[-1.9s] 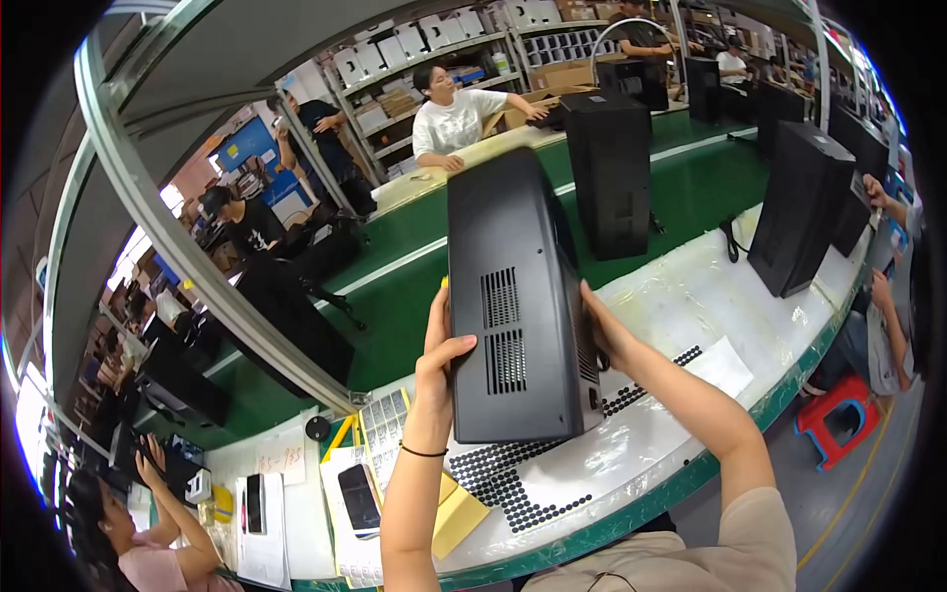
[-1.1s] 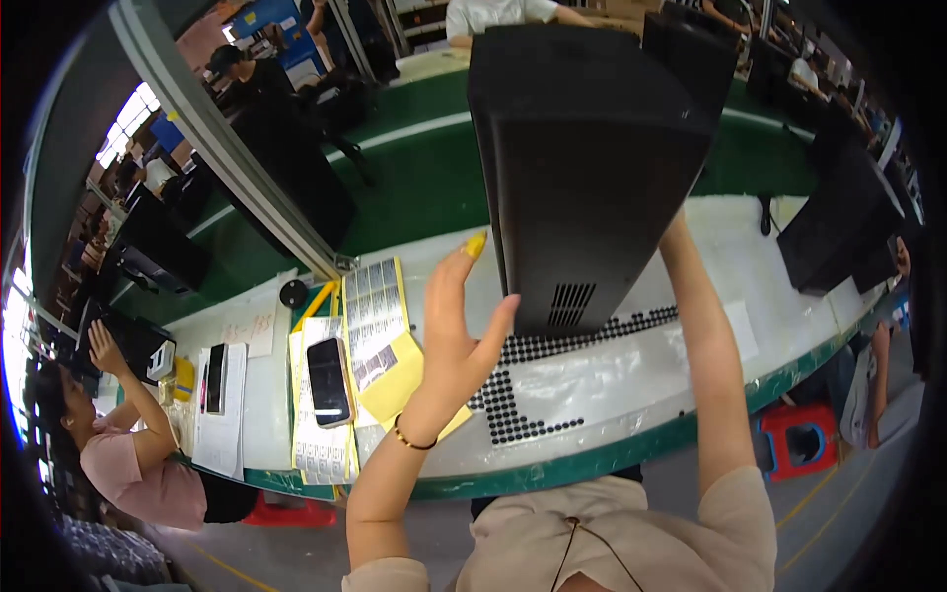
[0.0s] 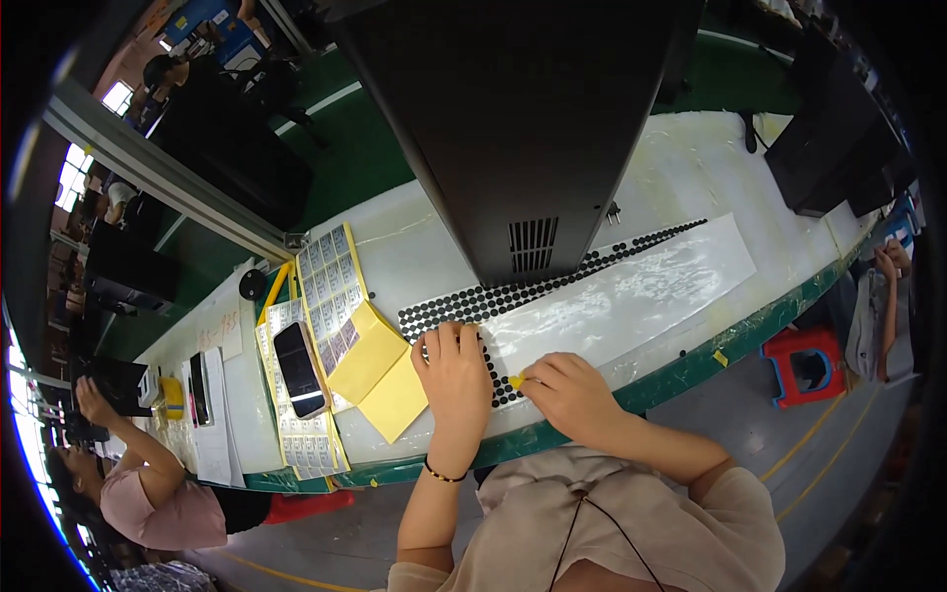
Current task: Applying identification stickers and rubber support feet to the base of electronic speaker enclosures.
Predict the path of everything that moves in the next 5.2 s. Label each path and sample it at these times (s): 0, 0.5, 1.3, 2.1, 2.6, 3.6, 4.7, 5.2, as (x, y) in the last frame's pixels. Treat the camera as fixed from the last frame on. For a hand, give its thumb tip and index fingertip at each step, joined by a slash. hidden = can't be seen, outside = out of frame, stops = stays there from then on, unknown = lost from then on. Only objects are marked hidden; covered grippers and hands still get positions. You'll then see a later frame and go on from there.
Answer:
round black rubber foot: hidden (461, 316) outside (362, 8) (363, 17) stops
round black rubber foot: hidden hidden hidden hidden (566, 321) outside outside (586, 12)
left hand: (474, 344)/(470, 332) (466, 324)/(456, 318) outside/(335, 7) (343, 18)/(336, 19) (328, 99)/(312, 33) (264, 48)/(212, 9) outside outside
right hand: (535, 398)/(528, 390) (523, 393)/(526, 385) (523, 386)/(525, 376) (521, 386)/(526, 376) (582, 322)/(594, 312) outside outside outside

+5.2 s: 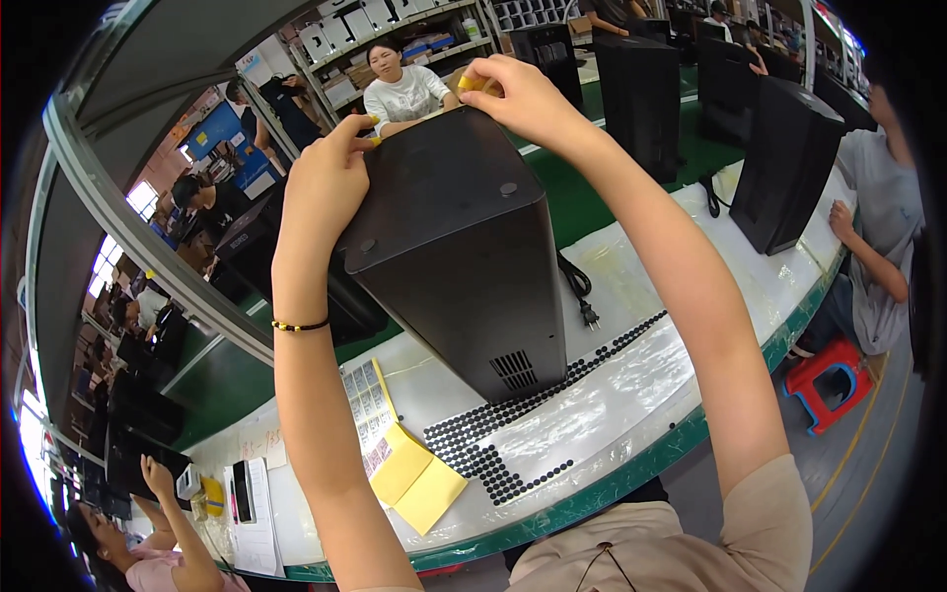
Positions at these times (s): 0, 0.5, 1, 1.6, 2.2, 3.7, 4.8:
yellow label backing sheet: (414, 478) (414, 478) (414, 478) (414, 478) (414, 478) (398, 433) (467, 392)
silver identification sticker: hidden hidden hidden hidden hidden (398, 421) (461, 367)
round black rubber foot: (462, 95) (461, 99) (456, 105) (447, 109) hidden hidden hidden
left hand: (353, 152)/(368, 123) (352, 148)/(371, 130) (351, 146)/(367, 134) (350, 149)/(366, 137) (324, 161)/(325, 140) (362, 483)/(303, 456) (409, 408)/(407, 389)
right hand: (462, 95)/(469, 87) (460, 102)/(471, 101) (460, 101)/(465, 100) (440, 108)/(436, 107) (454, 111)/(436, 96) (407, 410)/(395, 401) (474, 346)/(456, 333)

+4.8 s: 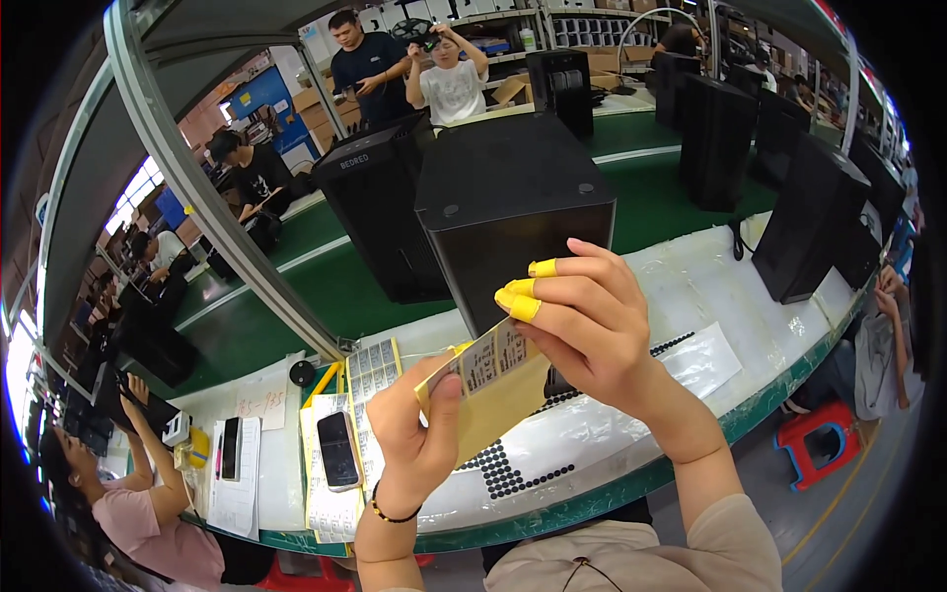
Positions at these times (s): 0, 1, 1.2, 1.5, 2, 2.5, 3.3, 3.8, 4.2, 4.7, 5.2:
black speaker enclosure: (513, 215) (523, 230) (519, 234) (537, 299) (541, 349) (546, 349) (554, 307) (510, 243) (429, 258) (324, 244) (320, 228)
yellow label backing sheet: (491, 382) (521, 305) (541, 322) (565, 472) (582, 559) (587, 565) (556, 514) (594, 407) (536, 394) (448, 340) (402, 330)
silver identification sticker: (512, 346) (651, 194) (599, 175) (564, 245) (549, 368) (552, 359) (555, 298) (495, 146) (372, 190) (282, 188) (298, 192)
round black rubber foot: (450, 210) hidden hidden hidden hidden hidden hidden hidden (329, 272) (250, 265) (280, 271)
round black rubber foot: (584, 188) (586, 189) (616, 256) (651, 359) (674, 491) (677, 493) (671, 433) (500, 318) (397, 250) (328, 205) (361, 224)
round black rubber foot: hidden hidden hidden (445, 149) (444, 196) (440, 194) (452, 169) hidden hidden hidden hidden
left hand: (454, 378)/(452, 361) (476, 274)/(487, 232) (479, 304)/(486, 263) (524, 443)/(533, 430) (480, 512)/(505, 510) (483, 517)/(505, 518) (521, 472)/(537, 472) (562, 416)/(581, 397) (542, 371)/(560, 352) (444, 332)/(457, 312) (407, 312)/(420, 293)
right hand: (525, 329)/(516, 311) (686, 206)/(699, 189) (636, 151)/(643, 134) (565, 195)/(525, 113) (571, 333)/(538, 221) (575, 320)/(542, 234) (631, 130)/(625, 88) (535, 220)/(557, 143) (409, 268)/(421, 185) (316, 235)/(327, 187) (345, 239)/(351, 204)

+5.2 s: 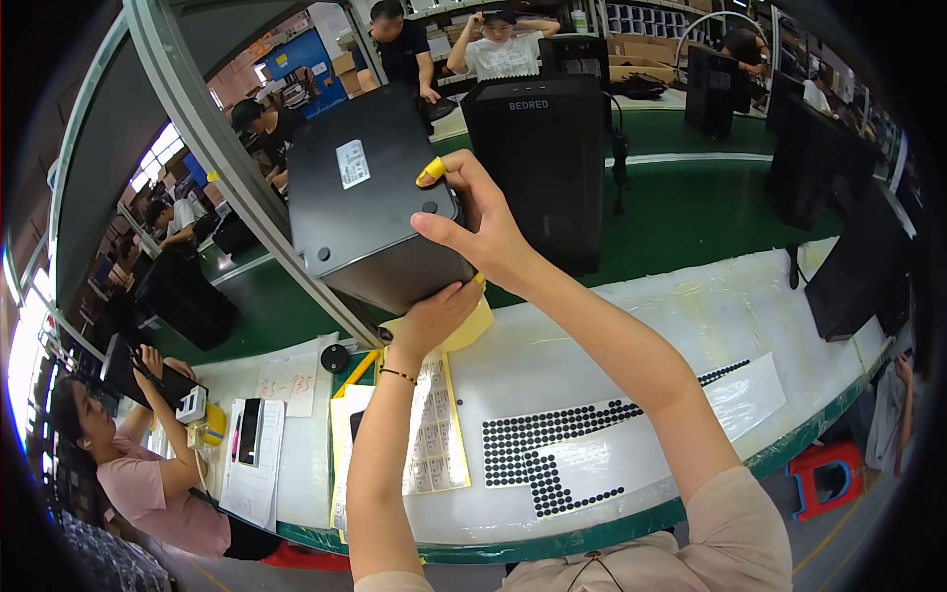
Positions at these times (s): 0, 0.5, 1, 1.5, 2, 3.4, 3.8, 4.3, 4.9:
black speaker enclosure: (377, 207) (400, 198) (399, 193) (394, 200) (404, 222) (457, 203) (491, 183) stops
yellow label backing sheet: (456, 326) (484, 317) (516, 305) (516, 305) (516, 305) (516, 317) (606, 339) (602, 399) (555, 385)
silver identification sticker: (352, 163) (373, 126) (376, 130) (381, 159) (399, 194) hidden (476, 94) stops
silver identification sticker: hidden hidden hidden hidden hidden hidden (586, 315) (589, 342) (661, 257)
round black rubber foot: (429, 209) hidden hidden hidden (474, 281) hidden hidden hidden hidden
left hand: (461, 305)/(479, 285) (506, 330)/(517, 317) (495, 302)/(487, 277) (457, 218)/(414, 173) (496, 275)/(440, 219) (477, 124)/(470, 99) (573, 309)/(567, 306) (569, 321)/(575, 346) (534, 343)/(521, 324)
right hand: (417, 229)/(425, 186) (394, 151)/(406, 134) (405, 152)/(421, 136) (488, 202)/(479, 175) (483, 196)/(500, 189) (529, 292)/(530, 268) (599, 298)/(596, 289) (607, 337)/(610, 327) (685, 256)/(692, 250)

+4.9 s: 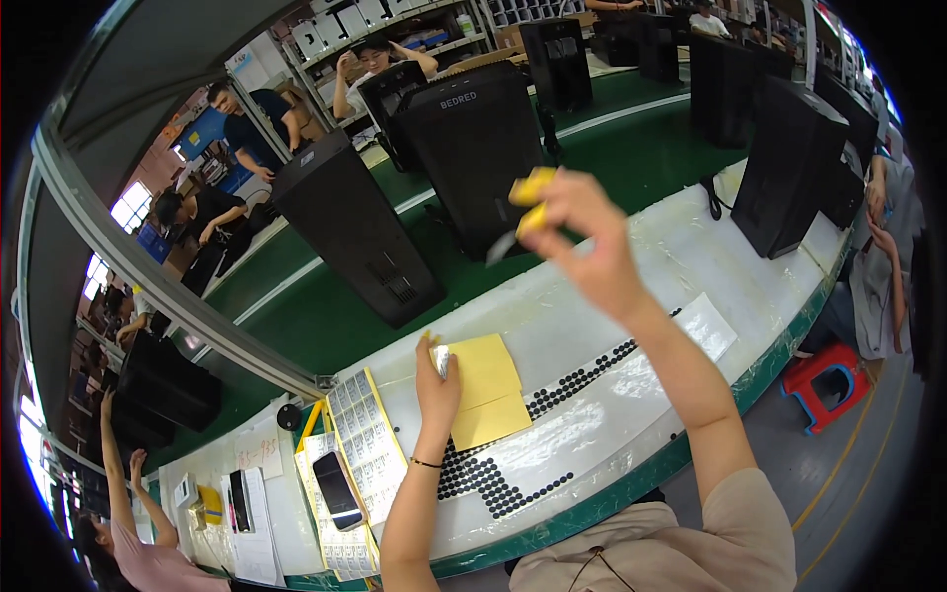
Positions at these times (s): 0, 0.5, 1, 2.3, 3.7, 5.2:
black speaker enclosure: (481, 155) (490, 159) (486, 156) (494, 215) (556, 285) (551, 344)
silver identification sticker: (502, 247) hidden hidden hidden hidden (656, 382)
left hand: (448, 358)/(432, 343) (448, 366)/(421, 341) (436, 363)/(415, 342) (553, 344)/(400, 263) (524, 443)/(474, 394) (564, 545)/(401, 555)
right hand: (529, 236)/(535, 227) (490, 66)/(540, 46) (523, 92)/(571, 62) (626, 212)/(627, 190) (697, 238)/(693, 224) (638, 374)/(684, 170)

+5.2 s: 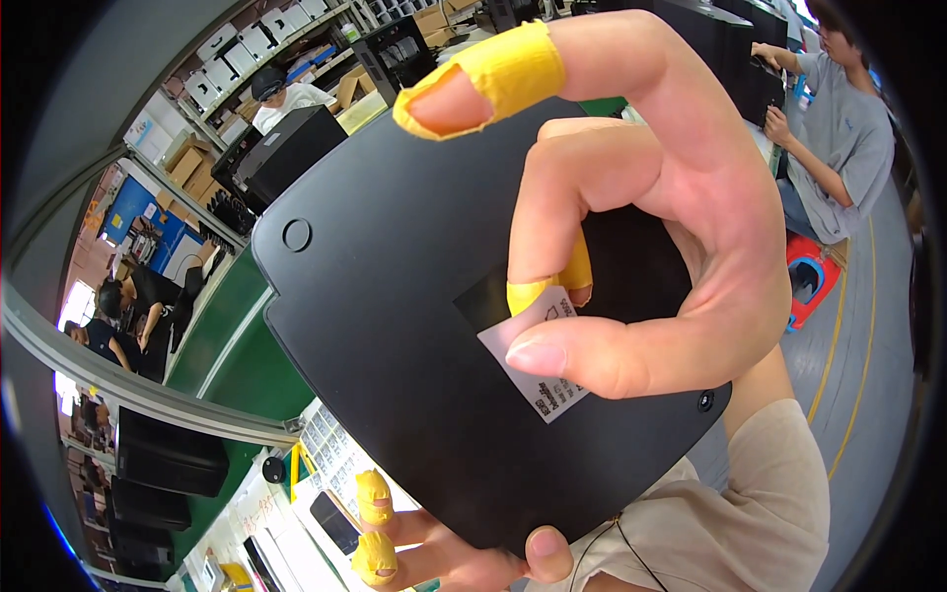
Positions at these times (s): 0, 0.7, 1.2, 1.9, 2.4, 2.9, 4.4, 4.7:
black speaker enclosure: (481, 326) (481, 317) (486, 331) (424, 219) (417, 235) (399, 222) stops
silver identification sticker: (540, 355) (540, 362) (544, 346) (398, 175) (350, 122) hidden (347, 130) (347, 130)
round black rubber foot: hidden hidden hidden hidden hidden hidden (517, 125) (449, 89)
left hand: (534, 537)/(353, 585) outside (509, 543)/(398, 588) (319, 409)/(258, 362) (414, 347)/(398, 331) (415, 339)/(406, 324) (551, 482)/(555, 449) (547, 483)/(561, 450)
right hand: (536, 345)/(481, 88) (535, 337)/(456, 162) (554, 227)/(481, 61) (642, 182)/(537, 119) (472, 146)/(487, 83) (563, 444)/(549, 439) (527, 161)/(543, 137) (451, 105)/(456, 82)

